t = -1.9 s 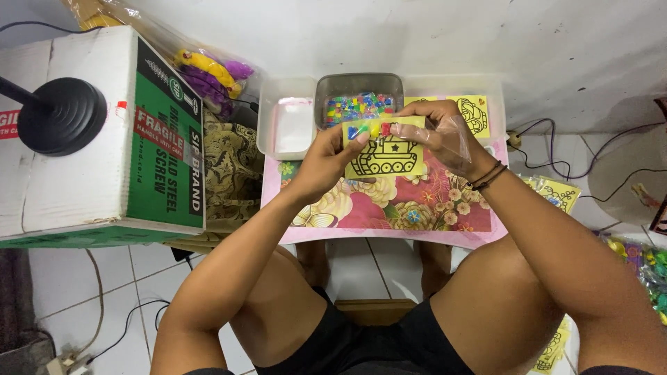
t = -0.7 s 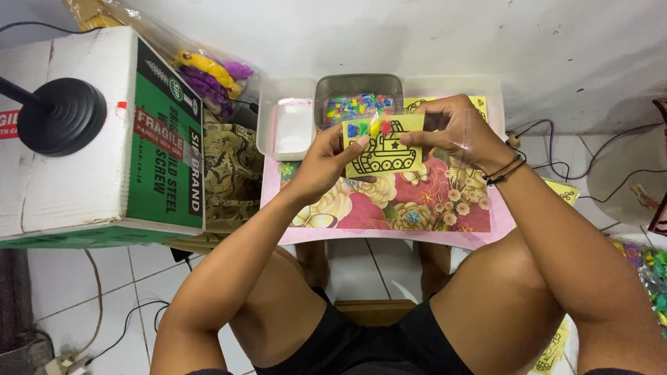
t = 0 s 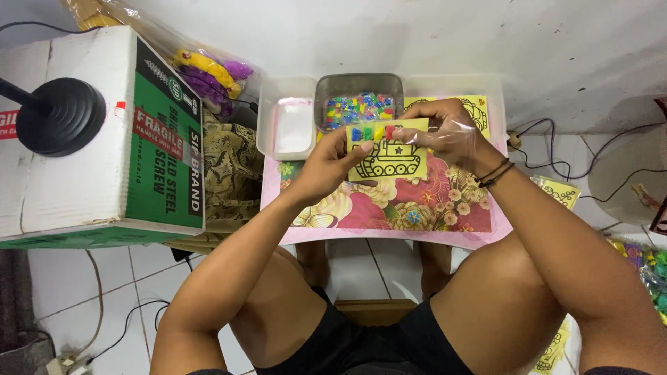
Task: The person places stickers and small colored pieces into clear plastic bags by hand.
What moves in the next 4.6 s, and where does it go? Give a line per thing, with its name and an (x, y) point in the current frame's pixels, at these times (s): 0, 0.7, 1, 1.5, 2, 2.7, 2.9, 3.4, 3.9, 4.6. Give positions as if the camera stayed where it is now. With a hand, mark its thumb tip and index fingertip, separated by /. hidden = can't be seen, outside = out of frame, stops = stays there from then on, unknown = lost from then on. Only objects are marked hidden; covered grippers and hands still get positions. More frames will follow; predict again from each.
clear bag with yellow tank sticker and colored pieces: (387, 150) (381, 145) (354, 123) (328, 114) (317, 113) (320, 116) (323, 118) (322, 112) (331, 110) (359, 126)
thin wooden stick: hidden hidden hidden hidden hidden hidden hidden (374, 125) (405, 91) (420, 96)
left hand: (363, 147)/(370, 140) (361, 138)/(369, 132) (336, 118)/(344, 115) (308, 109)/(315, 106) (301, 108)/(308, 102) (299, 110)/(308, 102) (300, 111)/(308, 103) (303, 109)/(311, 101) (310, 107)/(318, 102) (331, 120)/(344, 117)
right hand: (395, 134)/(398, 128) (398, 111)/(407, 123) (432, 79)/(428, 103) (432, 112)/(430, 118) (378, 146)/(364, 140) (358, 157)/(353, 158) (361, 153)/(354, 154) (372, 129)/(368, 125) (426, 83)/(425, 76) (424, 99)/(433, 89)

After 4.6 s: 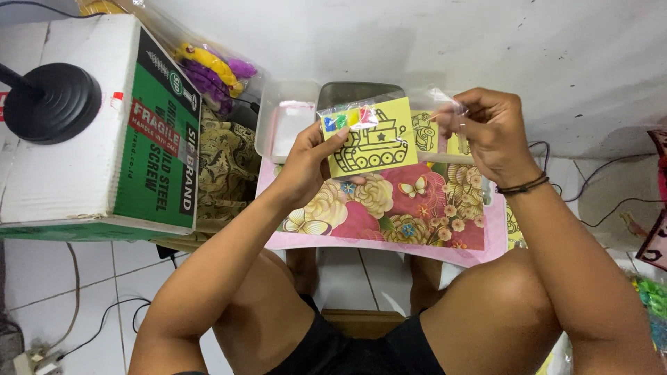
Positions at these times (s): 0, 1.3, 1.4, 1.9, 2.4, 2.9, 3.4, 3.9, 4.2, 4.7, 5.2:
clear bag with yellow tank sticker and colored pieces: (370, 138) (373, 145) (373, 145) (367, 134) (404, 123) (387, 163) (388, 145) (398, 161) (397, 168) (396, 162) (428, 140)
left hand: (343, 130)/(355, 128) (368, 156)/(363, 134) (367, 155)/(361, 134) (359, 143)/(352, 128) (361, 145)/(343, 119) (359, 136)/(344, 116) (365, 135)/(367, 129) (354, 137)/(352, 134) (366, 152)/(366, 118) (361, 147)/(364, 122) (355, 148)/(357, 127)
right hand: (437, 117)/(446, 108) (410, 149)/(408, 137) (409, 150)/(404, 140) (467, 97)/(442, 85) (444, 112)/(474, 57) (414, 139)/(430, 88) (414, 135)/(413, 124) (415, 134)/(416, 137) (412, 140)/(412, 143) (412, 155)/(407, 115) (443, 138)/(445, 98)

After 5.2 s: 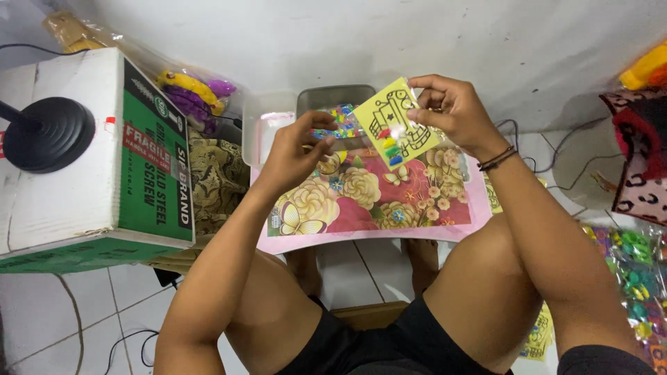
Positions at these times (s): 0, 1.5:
clear bag with yellow tank sticker and colored pieces: (398, 123) (543, 306)
left hand: (332, 138)/(332, 119) (327, 168)/(329, 157)
right hand: (410, 118)/(407, 83) (557, 314)/(566, 310)

